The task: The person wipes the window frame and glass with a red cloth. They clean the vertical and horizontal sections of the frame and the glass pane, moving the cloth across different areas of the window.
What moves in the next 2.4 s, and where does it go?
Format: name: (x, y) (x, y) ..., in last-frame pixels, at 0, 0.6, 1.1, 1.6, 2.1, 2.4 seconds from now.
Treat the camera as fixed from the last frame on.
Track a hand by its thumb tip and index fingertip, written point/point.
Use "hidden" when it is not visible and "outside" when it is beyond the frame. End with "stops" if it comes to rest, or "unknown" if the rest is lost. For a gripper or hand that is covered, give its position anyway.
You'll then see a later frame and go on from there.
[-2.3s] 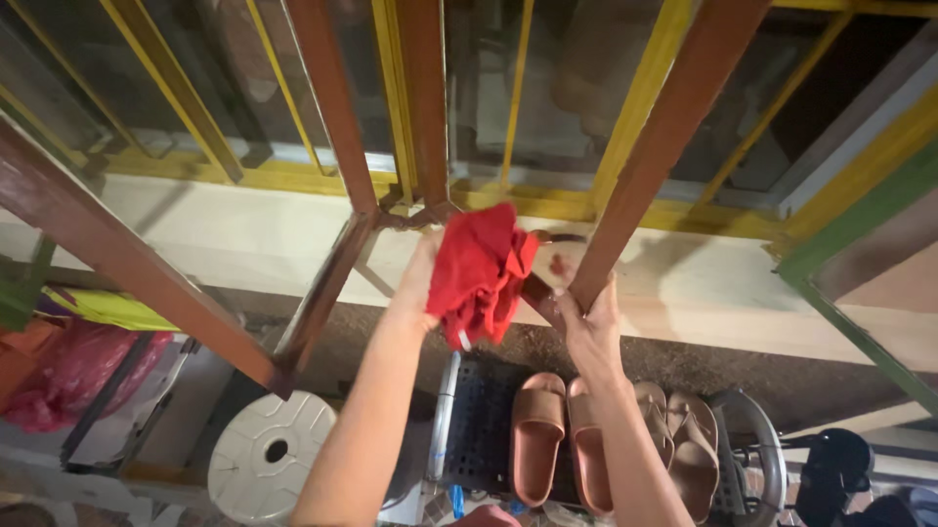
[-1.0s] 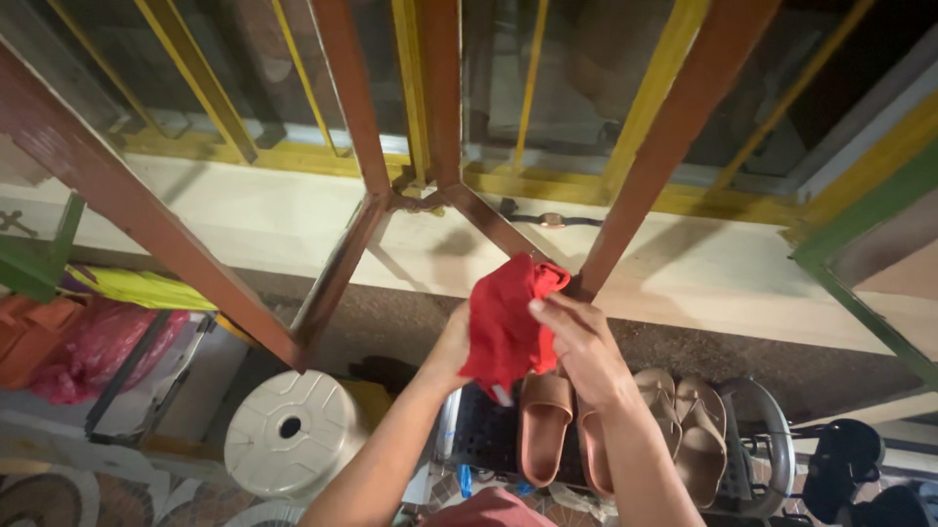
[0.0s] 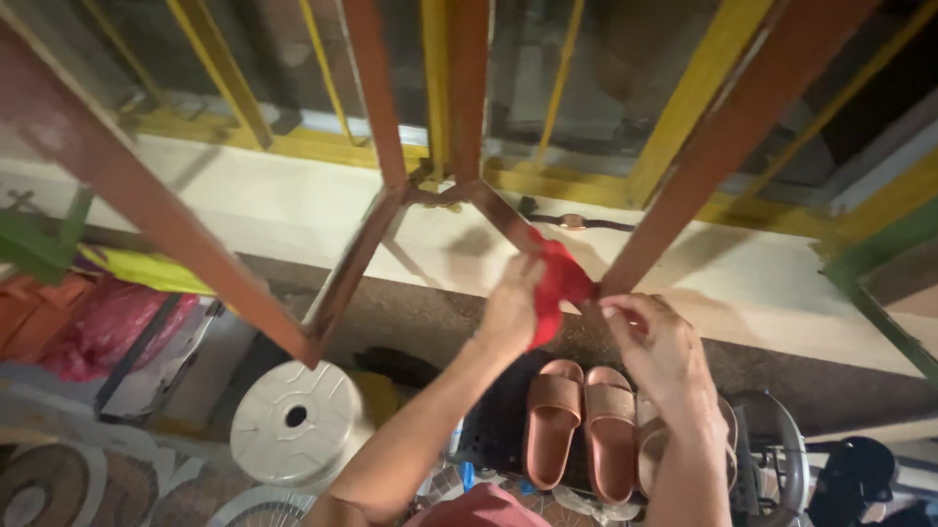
red cloth: (557, 285) (488, 248) (357, 231) (254, 137) (185, 52) outside
left hand: (533, 289)/(545, 261) (486, 235)/(501, 227) (332, 249)/(340, 207) (277, 241)/(265, 195) (247, 164)/(213, 115) (147, 7)/outside
right hand: (613, 315)/(608, 301) (587, 314)/(603, 303) (448, 311)/(456, 285) (333, 274)/(329, 227) (273, 214)/(235, 115) (191, 96)/outside

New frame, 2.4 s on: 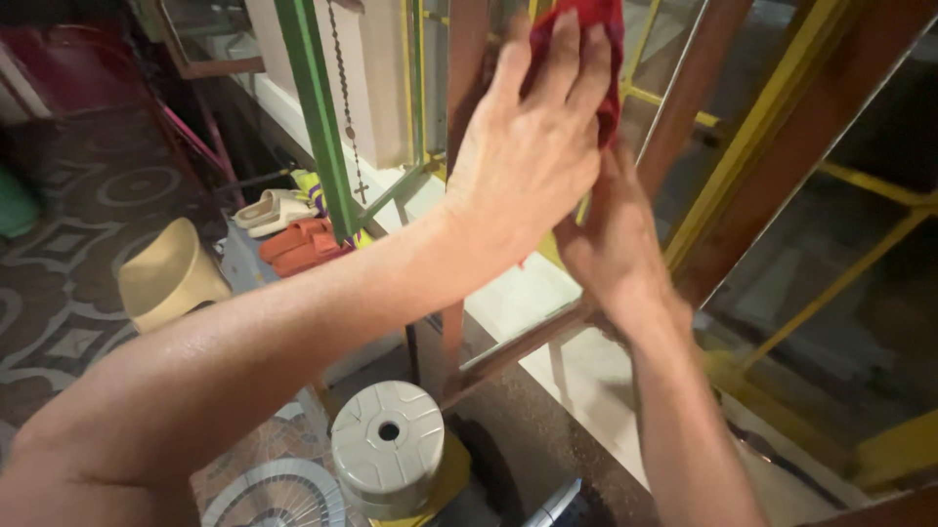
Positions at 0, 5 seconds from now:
red cloth: (580, 56) (658, 39)
left hand: (574, 149)/(572, 93) (750, 33)/(755, 24)
right hand: (552, 204)/(572, 126) (560, 228)/(603, 152)

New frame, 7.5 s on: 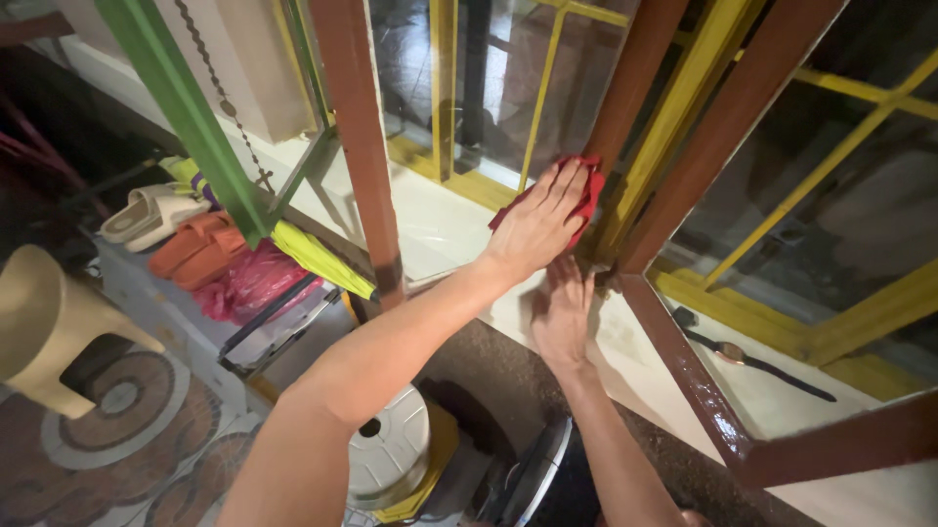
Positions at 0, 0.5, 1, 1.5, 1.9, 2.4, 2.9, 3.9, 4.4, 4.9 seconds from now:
red cloth: (557, 202) (533, 248) (519, 271) (491, 283) (460, 295) (435, 301) (409, 264) (372, 124) outside outside
left hand: (573, 224)/(583, 190) (551, 268)/(556, 243) (547, 279)/(551, 260) (513, 300)/(513, 288) (471, 317)/(473, 304) (440, 334)/(452, 306) (414, 303)/(411, 291) (371, 155)/(366, 112) (328, 48)/(328, 4) outside
right hand: (541, 293)/(554, 254) (567, 300)/(588, 246) (561, 298)/(580, 247) (559, 304)/(559, 251) (549, 299)/(548, 254) (547, 298)/(542, 259) (548, 299)/(544, 258) (413, 219)/(417, 111) (394, 145)/(396, 6) (418, 127)/outside

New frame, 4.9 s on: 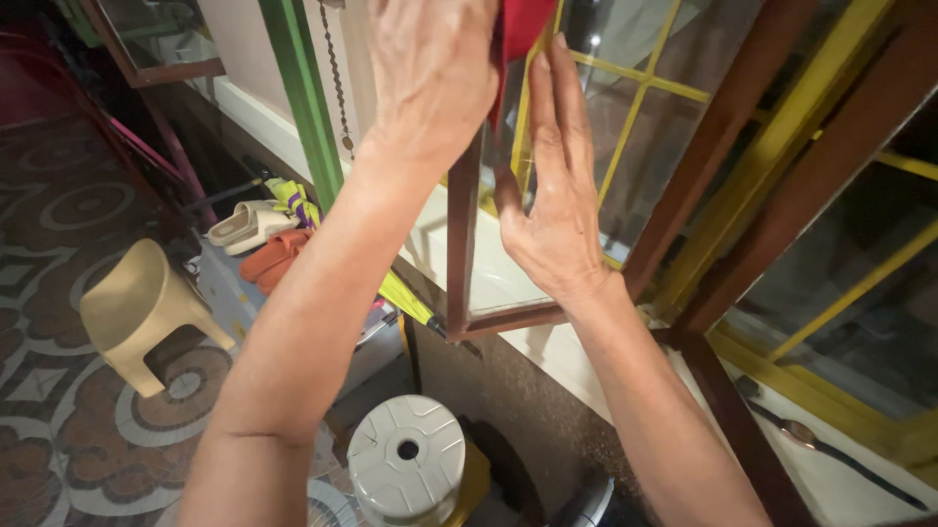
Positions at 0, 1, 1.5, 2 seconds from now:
red cloth: (519, 26) (543, 104) (600, 57) (626, 38)
left hand: (481, 36)/(490, 20) (590, 141)/(611, 92) (649, 69)/(655, 56) (693, 65)/(687, 52)
right hand: (510, 174)/(537, 70) (575, 195)/(629, 101) (616, 182)/(677, 89) (640, 152)/(716, 64)

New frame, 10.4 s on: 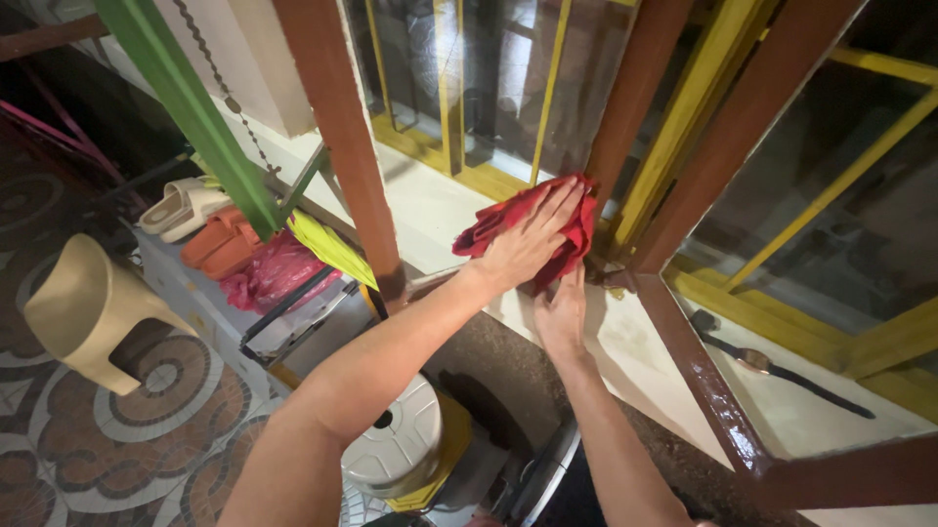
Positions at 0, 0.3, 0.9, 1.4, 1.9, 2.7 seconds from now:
red cloth: (535, 227) (530, 236) (500, 264) (466, 278) (457, 270) (440, 128)
left hand: (555, 244)/(553, 219) (553, 252)/(565, 220) (521, 276)/(532, 252) (481, 299)/(481, 286) (468, 290)/(461, 278) (467, 159)/(449, 146)
right hand: (543, 287)/(569, 243) (544, 286)/(567, 237) (530, 283)/(542, 250) (554, 289)/(542, 267) (551, 293)/(539, 264) (486, 232)/(496, 167)

